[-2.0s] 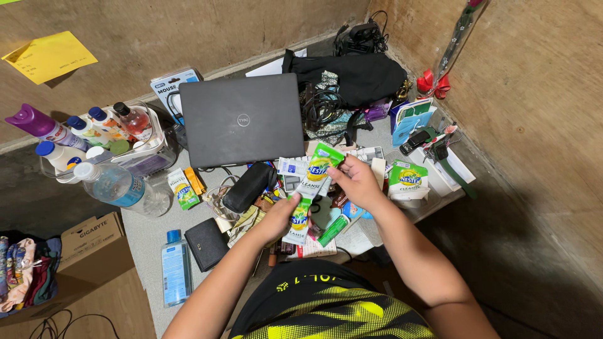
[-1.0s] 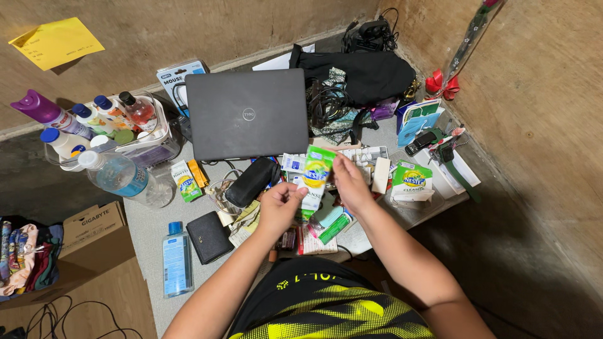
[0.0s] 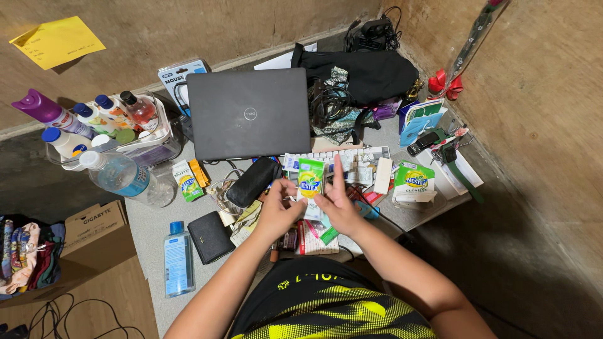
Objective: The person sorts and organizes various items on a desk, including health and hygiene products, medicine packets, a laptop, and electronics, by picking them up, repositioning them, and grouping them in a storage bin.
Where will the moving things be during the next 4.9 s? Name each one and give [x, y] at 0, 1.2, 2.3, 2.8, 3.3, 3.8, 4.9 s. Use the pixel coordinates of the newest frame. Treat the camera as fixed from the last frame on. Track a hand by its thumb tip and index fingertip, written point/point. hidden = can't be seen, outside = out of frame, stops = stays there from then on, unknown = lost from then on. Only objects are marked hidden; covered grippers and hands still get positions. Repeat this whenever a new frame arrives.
stack of green and white Nestea sachets: [310, 184] [301, 192] [289, 191] [264, 196] [264, 200] [282, 209] [273, 197]
small bunch of long Nestea sachets: [347, 167] [347, 167] [347, 167] [327, 167] [332, 157] [314, 169] [314, 194]
left hand: [306, 202]/[299, 189] [312, 205]/[310, 186] [298, 195]/[298, 178] [266, 188]/[278, 185] [264, 187]/[272, 189] [267, 187]/[290, 188] [277, 183]/[271, 190]
right hand: [315, 197]/[335, 158] [310, 207]/[322, 167] [296, 212]/[314, 169] [342, 167]/[371, 157] [350, 153]/[347, 153] [359, 156]/[353, 155] [344, 197]/[343, 193]

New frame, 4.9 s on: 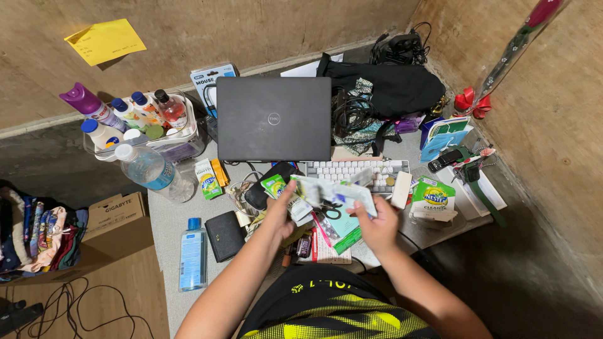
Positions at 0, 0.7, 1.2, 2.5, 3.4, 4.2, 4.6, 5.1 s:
stack of green and white Nestea sachets: [285, 198] [270, 180] [291, 185] [313, 194] [310, 195] [321, 209] [316, 201] [304, 204]
small bunch of long Nestea sachets: [337, 195] [344, 203] [347, 207] [337, 222] [342, 197] [323, 222] hidden hidden
left hand: [291, 184]/[285, 191] [290, 184]/[278, 171] [309, 199]/[299, 175] [331, 219]/[320, 183] [298, 182]/[328, 191] [336, 226]/[319, 182] [322, 233]/[299, 185] [305, 214]/[316, 203]
right hand: [358, 203]/[357, 199] [354, 210]/[349, 197] [357, 216]/[346, 185] [349, 197]/[347, 186] [351, 193]/[352, 176] [325, 205]/[335, 173] [310, 202]/[314, 188] [316, 243]/[338, 173]

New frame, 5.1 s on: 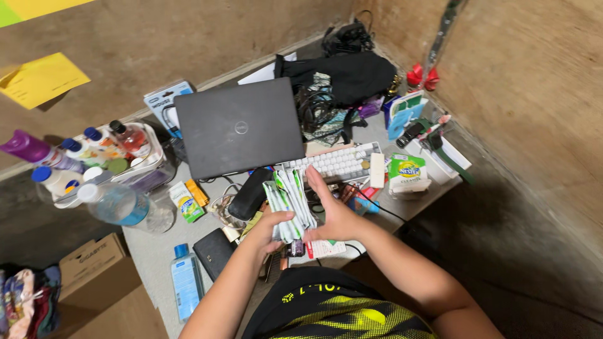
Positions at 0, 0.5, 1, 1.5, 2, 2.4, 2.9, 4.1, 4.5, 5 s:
stack of green and white Nestea sachets: [287, 205] [299, 218] [281, 233] [245, 226] [141, 152] [95, 124] [110, 129] [103, 137] [98, 133] [98, 133]
Nestea sachet bunched with orange sachets: [189, 200] [189, 200] [189, 200] [189, 200] [189, 200] [189, 200] [189, 200] [189, 200] [186, 189] [178, 191]
left hand: [290, 215]/[299, 202] [295, 204]/[312, 205] [277, 217]/[304, 215] [263, 226]/[262, 209] [156, 182]/[141, 130] [113, 152]/[100, 116] [136, 161]/[139, 139] [110, 153]/[94, 148] [79, 190]/[74, 191] [107, 216]/[104, 215]
right hand: [306, 240]/[313, 169] [309, 254]/[306, 194] [316, 267]/[292, 177] [273, 201]/[260, 178] [159, 164]/[151, 136] [115, 143]/[119, 121] [129, 141]/[133, 124] [177, 180]/[186, 170] [177, 209]/[189, 170] [181, 209]/[180, 170]

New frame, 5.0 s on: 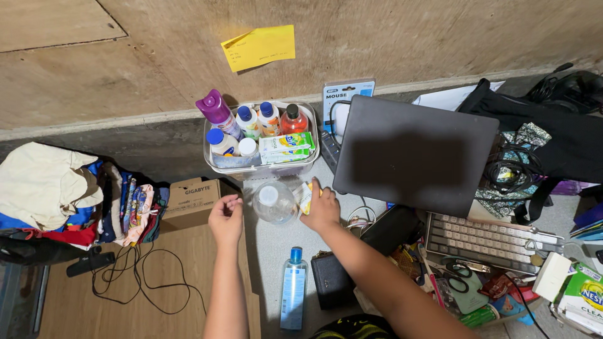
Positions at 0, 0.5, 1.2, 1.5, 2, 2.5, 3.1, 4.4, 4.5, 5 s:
Nestea sachet bunched with orange sachets: [306, 198] [311, 194] [234, 148] [229, 147] [230, 150] [230, 148] [237, 156] stops
left hand: [239, 201]/[236, 198] [240, 194]/[237, 187] [211, 165]/[206, 154] [210, 160]/[207, 149] [225, 160]/[209, 143] [227, 156]/[219, 146] [230, 196]/[219, 183] [391, 293]/[385, 281] [377, 284]/[372, 273] [385, 288]/[399, 269]
right hand: [303, 218]/[317, 177] [306, 219]/[322, 171] [254, 164]/[228, 125] [248, 162]/[224, 133] [239, 165]/[219, 137] [241, 152]/[225, 147] [332, 169]/[329, 167] [450, 313]/[453, 295] [466, 310]/[470, 294] [480, 298]/[490, 281]

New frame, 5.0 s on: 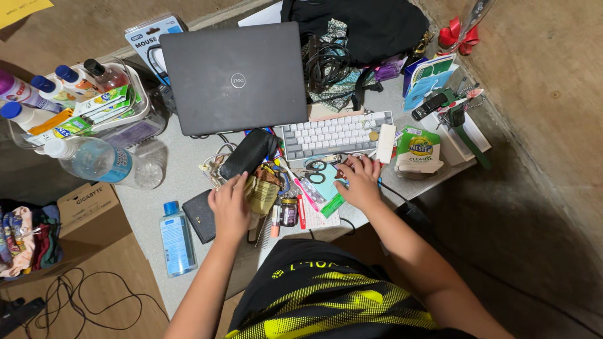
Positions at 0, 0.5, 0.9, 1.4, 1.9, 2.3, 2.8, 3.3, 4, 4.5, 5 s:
brown snack packets: [347, 169] [344, 165] [322, 165] [309, 183] [313, 178] [312, 182] [304, 183] [299, 180] [150, 103] [97, 103] [103, 107]
left hand: [244, 202]/[246, 179] [252, 203]/[245, 179] [280, 197]/[273, 181] [302, 195]/[301, 183] [315, 197]/[307, 179] [311, 197]/[308, 189] [308, 195]/[303, 185] [294, 191]/[291, 173] [128, 115]/[98, 88] [48, 116]/[49, 94] [138, 135]/[126, 109]
right hand: [337, 183]/[340, 166] [345, 172]/[345, 167] [337, 151]/[328, 151] [315, 177]/[313, 164] [320, 172]/[320, 163] [318, 183]/[316, 173] [322, 174]/[319, 175] [324, 170]/[313, 174] [186, 94]/[185, 101] [127, 97]/[131, 92] [137, 126]/[111, 101]

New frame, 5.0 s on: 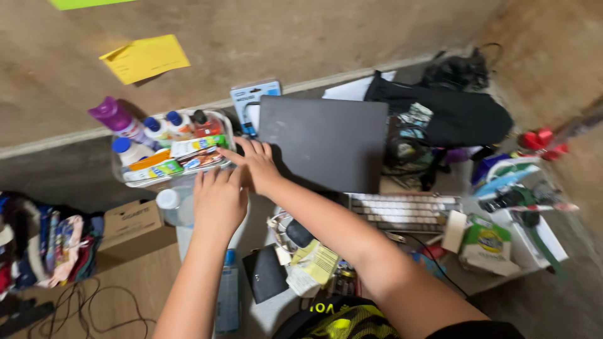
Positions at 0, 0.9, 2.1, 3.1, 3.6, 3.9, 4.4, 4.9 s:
purple packet: hidden [409, 237] [409, 237] [409, 237] [404, 233] [405, 232] [408, 230] [415, 206]
small white rectangular box: [454, 231] [454, 231] [454, 231] [470, 211] [469, 218] stops
left hand: [246, 191]/[241, 166] [323, 262]/[327, 244] [348, 277]/[353, 260] [361, 277]/[366, 249] [354, 279]/[357, 253] [354, 280]/[356, 255] [356, 280]/[357, 256] [369, 275]/[362, 255]
right hand: [236, 175]/[221, 151] [377, 258]/[382, 245] [394, 267]/[392, 255] [457, 232]/[466, 214] [405, 242]/[407, 234] [404, 240]/[406, 232] [416, 228]/[415, 227] [426, 210]/[429, 202]

